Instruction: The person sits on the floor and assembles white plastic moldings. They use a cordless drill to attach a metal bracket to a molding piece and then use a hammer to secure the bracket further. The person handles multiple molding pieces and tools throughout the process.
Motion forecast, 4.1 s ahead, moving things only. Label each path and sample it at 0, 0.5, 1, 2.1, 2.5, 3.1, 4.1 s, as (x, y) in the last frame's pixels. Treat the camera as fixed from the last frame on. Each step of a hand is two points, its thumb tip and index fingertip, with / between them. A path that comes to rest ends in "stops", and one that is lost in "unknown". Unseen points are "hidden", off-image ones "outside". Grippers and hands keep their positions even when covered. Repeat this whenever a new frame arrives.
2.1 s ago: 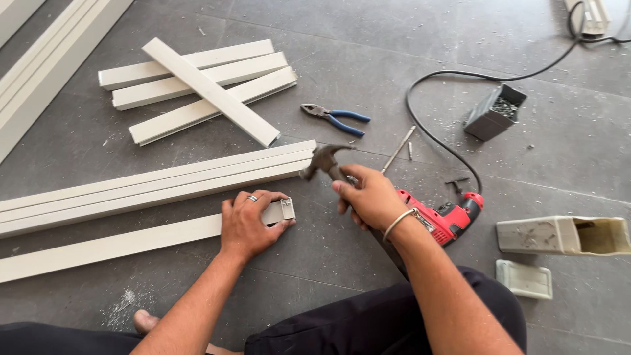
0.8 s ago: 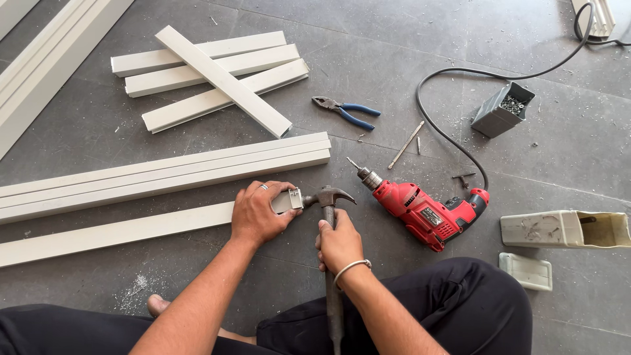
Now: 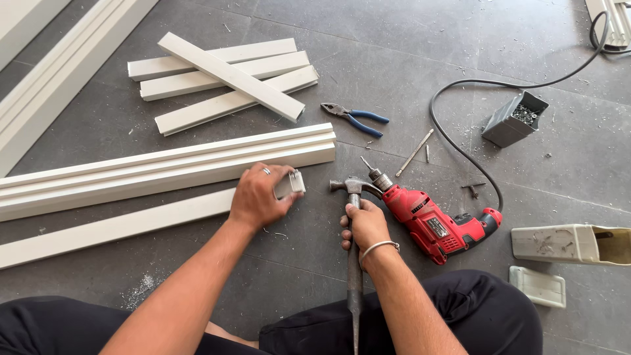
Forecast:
claw hammer: (354, 252) (352, 232) (352, 232) (348, 237) (348, 222) (349, 221) (359, 205)
small metal bracket: (296, 182) (278, 174) (267, 172) (302, 208) (306, 208) stops
long white molding: (143, 221) (114, 223) (56, 234) (148, 238) (164, 232) (176, 230) (167, 232)
left hand: (299, 197)/(290, 170) (282, 188)/(270, 159) (276, 190)/(262, 159) (304, 225)/(298, 197) (307, 223)/(302, 198) stops
right hand: (348, 206)/(345, 206) (259, 249)/(260, 261) (248, 192)/(247, 193) (336, 203)/(338, 206) (336, 194)/(336, 195) (338, 193)/(338, 194) (337, 179)/(339, 179)

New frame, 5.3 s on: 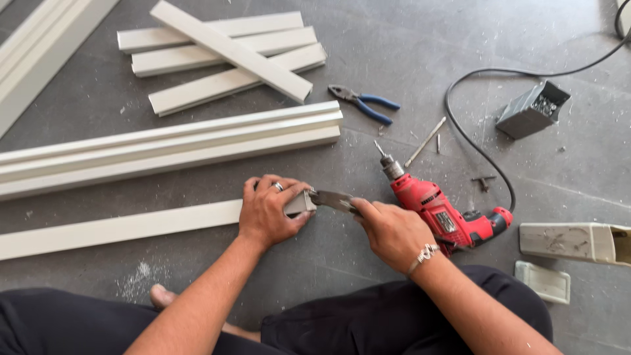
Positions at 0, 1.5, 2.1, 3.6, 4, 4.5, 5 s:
claw hammer: (370, 214) (358, 213) (369, 200) (342, 167) stops
small metal bracket: (308, 201) (306, 199) (291, 184) (285, 191) (289, 190) stops
long white molding: (148, 224) (135, 225) (138, 227) (134, 225) (134, 224) (136, 221) (144, 218)
left hand: (308, 214)/(306, 190) (307, 216)/(298, 190) (300, 197)/(288, 177) (291, 206)/(281, 184) (295, 206)/(285, 182) stops
right hand: (358, 218)/(355, 200) (346, 214)/(346, 199) (357, 191)/(353, 170) (309, 217)/(311, 190) (310, 215)/(311, 187) (308, 208)/(313, 191) (312, 189)/(316, 198)

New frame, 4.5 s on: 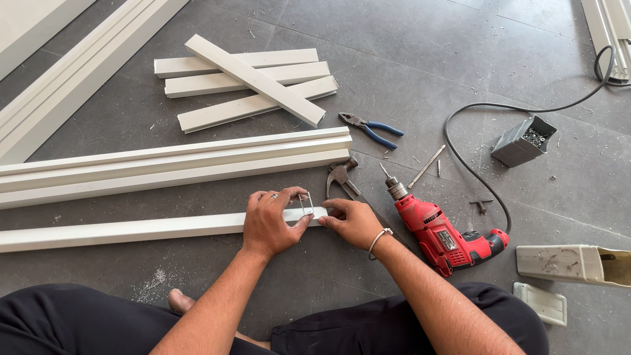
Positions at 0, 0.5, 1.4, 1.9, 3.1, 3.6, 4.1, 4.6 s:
small metal bracket: (306, 203) (307, 202) (304, 207) (302, 208) (324, 214) stops
left hand: (308, 217)/(301, 193) (310, 216)/(302, 192) (310, 220)/(302, 198) (308, 222)/(301, 200) (330, 232)/(326, 206) stops
right hand: (320, 220)/(324, 206) (324, 203)/(327, 212) (344, 224)/(333, 203) (350, 229)/(336, 219) (334, 210)/(336, 207) (337, 193)/(341, 186) (355, 180)/(352, 176) (353, 179)/(353, 177)

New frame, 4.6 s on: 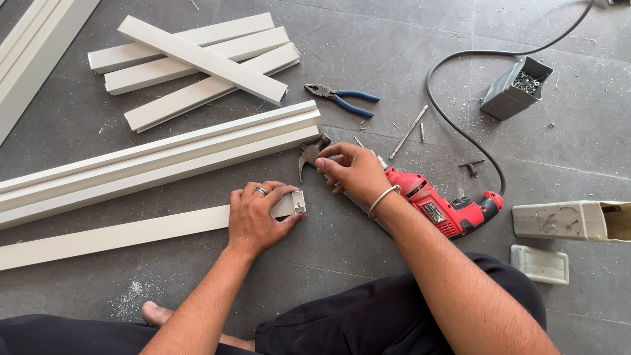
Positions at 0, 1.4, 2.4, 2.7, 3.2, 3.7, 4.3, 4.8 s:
claw hammer: (317, 156) (351, 183) (289, 237) (315, 238) (318, 230) outside stops
small metal bracket: (298, 202) (298, 202) (288, 204) (291, 203) (299, 201) (202, 190) (18, 233) hidden
long white molding: (143, 230) (143, 230) (143, 230) (143, 230) (143, 230) (118, 232) (164, 219) (169, 216)
left hand: (304, 218)/(292, 191) (304, 217)/(293, 192) (297, 221)/(288, 195) (300, 220)/(287, 193) (306, 212)/(292, 186) (217, 205)/(194, 180) (34, 220)/outside (73, 240)/(85, 242)
right hand: (318, 163)/(320, 159) (332, 181)/(342, 168) (318, 211)/(327, 198) (332, 185)/(344, 183) (339, 187)/(340, 173) (293, 235)/(282, 200) (330, 211)/(321, 182) (332, 216)/(317, 187)

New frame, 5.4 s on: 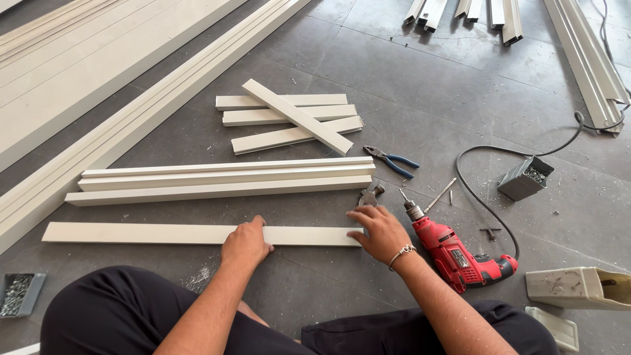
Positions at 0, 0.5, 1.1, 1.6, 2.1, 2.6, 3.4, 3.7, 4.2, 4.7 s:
long white molding: (202, 235) (201, 231) (201, 231) (201, 231) (201, 231) (198, 242) (205, 249) stops
long white molding: (219, 190) (219, 190) (217, 209) (215, 213) (215, 213) (210, 215) (209, 216) (211, 217) (220, 219) (211, 221)
long white molding: (227, 177) (227, 177) (227, 177) (213, 199) (211, 205) (210, 207) (209, 208) (208, 209) (226, 205) (217, 209)
long white molding: (228, 167) (228, 167) (228, 167) (225, 174) (218, 188) (222, 191) (222, 192) (220, 192) (236, 189) (226, 192)
left hand: (272, 249)/(261, 225) (270, 242)/(257, 226) (278, 209)/(266, 197) (277, 205)/(261, 190) (273, 202)/(260, 189) (272, 205)/(260, 194) (270, 206)/(257, 195) (271, 207)/(260, 195) (270, 208)/(261, 195) (322, 212)/(322, 198)
right hand: (351, 234)/(349, 213) (365, 192)/(373, 174) (371, 179)/(381, 167) (367, 166)/(378, 157) (345, 178)/(349, 169) (318, 252)/(317, 182) (367, 205)/(377, 181) (371, 209)/(377, 181) (373, 209)/(377, 180) (392, 233)/(390, 218)

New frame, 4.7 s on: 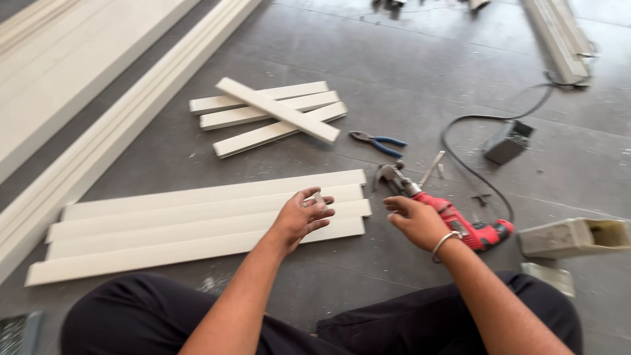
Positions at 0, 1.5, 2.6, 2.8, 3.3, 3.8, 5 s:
claw hammer: (398, 189) (398, 189) (398, 189) (425, 193) (420, 196) (443, 174) (425, 171)
small metal bracket: (317, 201) (370, 210) (372, 209) (371, 208) (373, 209) stops
long white molding: (209, 231) (249, 223) (259, 220) (260, 219) (263, 220) (257, 222) (250, 220)
red electric drill: (451, 219) (451, 219) (451, 219) (457, 218) (476, 205) stops
left hand: (321, 205)/(317, 191) (370, 223)/(367, 202) (377, 222)/(370, 200) (378, 221)/(370, 200) (379, 221)/(371, 200) (377, 221)/(369, 201) (381, 216)/(373, 196)
right hand: (392, 215)/(387, 200) (380, 209)/(376, 211) (396, 193)/(395, 190) (407, 192)/(412, 185) (402, 192)/(409, 189) (421, 175)/(422, 180) (406, 167)/(410, 176)

